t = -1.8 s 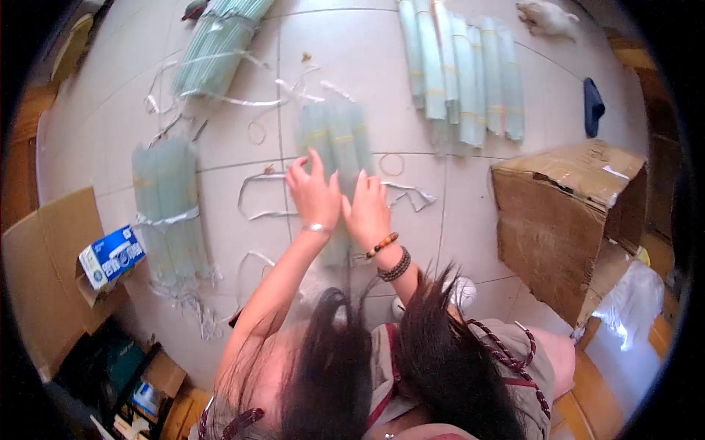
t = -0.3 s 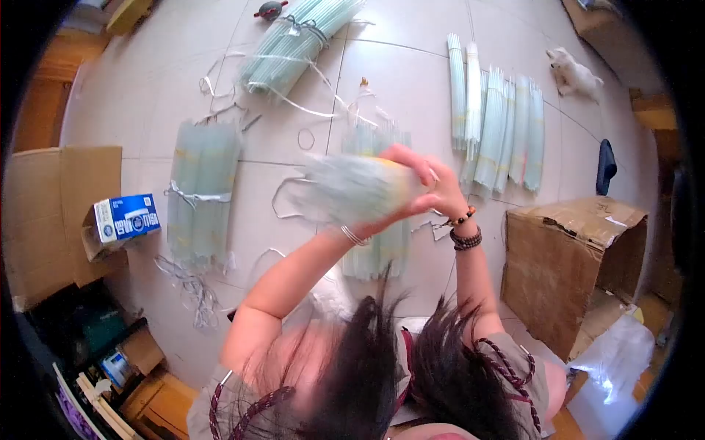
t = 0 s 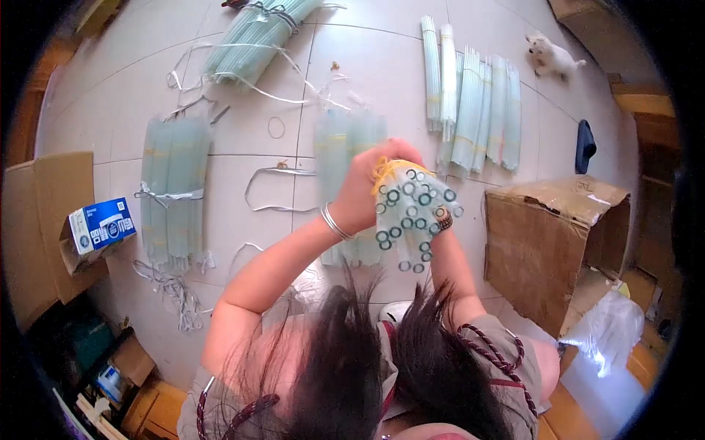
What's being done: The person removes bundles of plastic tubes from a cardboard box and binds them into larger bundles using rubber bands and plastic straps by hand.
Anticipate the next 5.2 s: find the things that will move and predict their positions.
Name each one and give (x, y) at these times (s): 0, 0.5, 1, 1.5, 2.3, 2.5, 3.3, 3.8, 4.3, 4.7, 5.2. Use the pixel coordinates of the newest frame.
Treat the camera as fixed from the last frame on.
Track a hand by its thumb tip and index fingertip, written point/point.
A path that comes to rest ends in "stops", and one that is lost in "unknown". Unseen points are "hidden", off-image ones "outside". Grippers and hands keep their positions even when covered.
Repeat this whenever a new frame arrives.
small rubber-banded bundle of plastic tubes: (410, 203) (409, 219) (330, 161) (356, 188) hidden hidden hidden hidden hidden hidden hidden
large bundle of pale green plastic tubes: (339, 176) (339, 176) (339, 176) (339, 176) (339, 176) (339, 176) (339, 176) (351, 200) (379, 188) (358, 185) (364, 187)
silvery white plastic strap: (292, 187) (292, 187) (292, 187) (297, 189) (396, 193) (397, 176) (366, 171) (373, 182) (372, 183) (349, 192) (356, 170)
left hand: (422, 189)/(418, 170) (423, 201)/(416, 182) (357, 124)/(341, 132) (370, 166)/(337, 167) (258, 165)/(268, 171) (298, 156)/(315, 144) (360, 186)/(360, 185) (363, 201)/(359, 200) (349, 168)/(343, 190) (376, 186)/(380, 209) (377, 155)/(380, 172)
right hand: (378, 171)/(373, 147) (387, 166)/(376, 155) (378, 268)/(376, 253) (396, 204)/(407, 167) (422, 188)/(429, 202) (418, 166)/(430, 182) (383, 145)/(380, 167) (374, 169)/(375, 199) (375, 206)/(390, 218) (358, 201)/(367, 209) (352, 185)/(358, 185)

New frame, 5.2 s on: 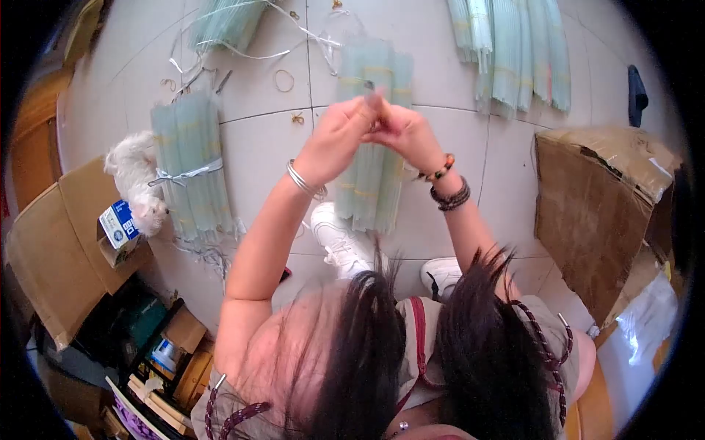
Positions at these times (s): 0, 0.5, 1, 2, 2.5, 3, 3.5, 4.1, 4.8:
silvery white plastic strap: (371, 115) (390, 125) (384, 130) (381, 134) stops
left hand: (383, 96)/(395, 117) (375, 131)/(377, 121) (371, 129)/(374, 122) (369, 123)/(370, 123) (370, 117)/(372, 119) (373, 118)/(374, 121) (371, 118)/(376, 119) (369, 112)/(375, 118) (372, 112)/(380, 119)
right hand: (370, 134)/(377, 134) (389, 117)/(391, 119) (390, 121)/(395, 120) (399, 144)/(392, 125) (398, 146)/(397, 132) (403, 141)/(403, 137) (401, 149)/(399, 134) (395, 152)/(397, 132) (409, 156)/(402, 149)

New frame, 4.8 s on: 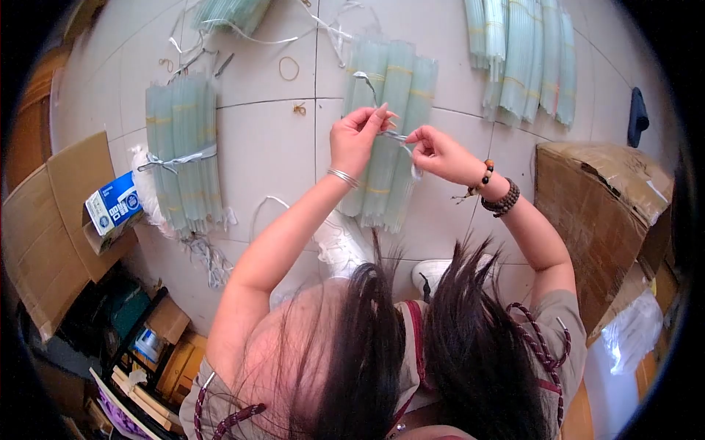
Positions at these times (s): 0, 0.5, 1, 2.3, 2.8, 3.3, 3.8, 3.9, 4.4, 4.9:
silvery white plastic strap: (392, 135) (405, 138) (379, 131) (384, 136) (387, 126) (368, 130) (384, 135) (386, 132) (393, 128) (385, 130)
left hand: (383, 109)/(390, 117) (379, 111)/(388, 124) (329, 108)/(337, 118) (337, 113)/(335, 134) (376, 122)/(378, 139) (350, 104)/(359, 115) (383, 118)/(381, 96) (388, 140)/(386, 116) (380, 132)/(369, 124) (369, 140)/(378, 116)
right hand: (416, 157)/(409, 150) (438, 158)/(444, 156) (423, 137)/(417, 144) (442, 102)/(447, 113) (390, 75)/(379, 86) (391, 119)/(385, 124) (395, 145)/(384, 141) (396, 143)/(387, 139) (396, 130)/(400, 116) (390, 126)/(393, 120)

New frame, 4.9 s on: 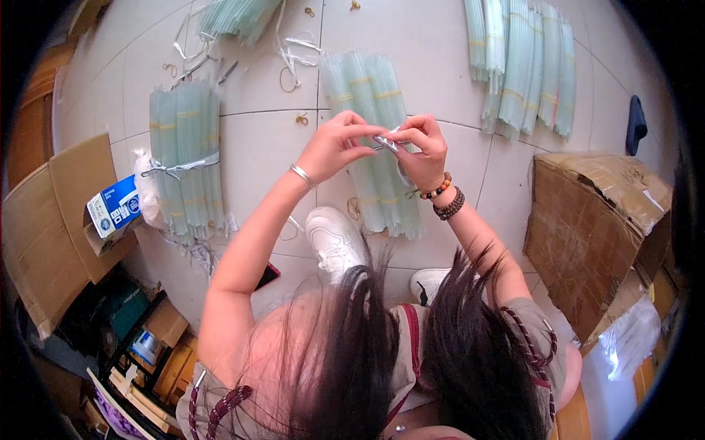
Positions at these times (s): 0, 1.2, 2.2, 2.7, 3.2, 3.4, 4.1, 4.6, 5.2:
left hand: (370, 153)/(379, 129) (359, 150)/(355, 130) (380, 126)/(373, 119) (374, 135)/(356, 122) (376, 139)/(373, 141) (370, 144)/(367, 145) (382, 177)/(382, 165) (389, 144)/(385, 131) (388, 145)/(381, 131)
right hand: (390, 140)/(393, 134) (411, 145)/(419, 147) (384, 154)/(386, 146) (385, 134)/(384, 142) (395, 130)/(396, 138) (395, 131)/(395, 137) (399, 145)/(389, 144) (402, 145)/(396, 134) (400, 137)/(398, 123)

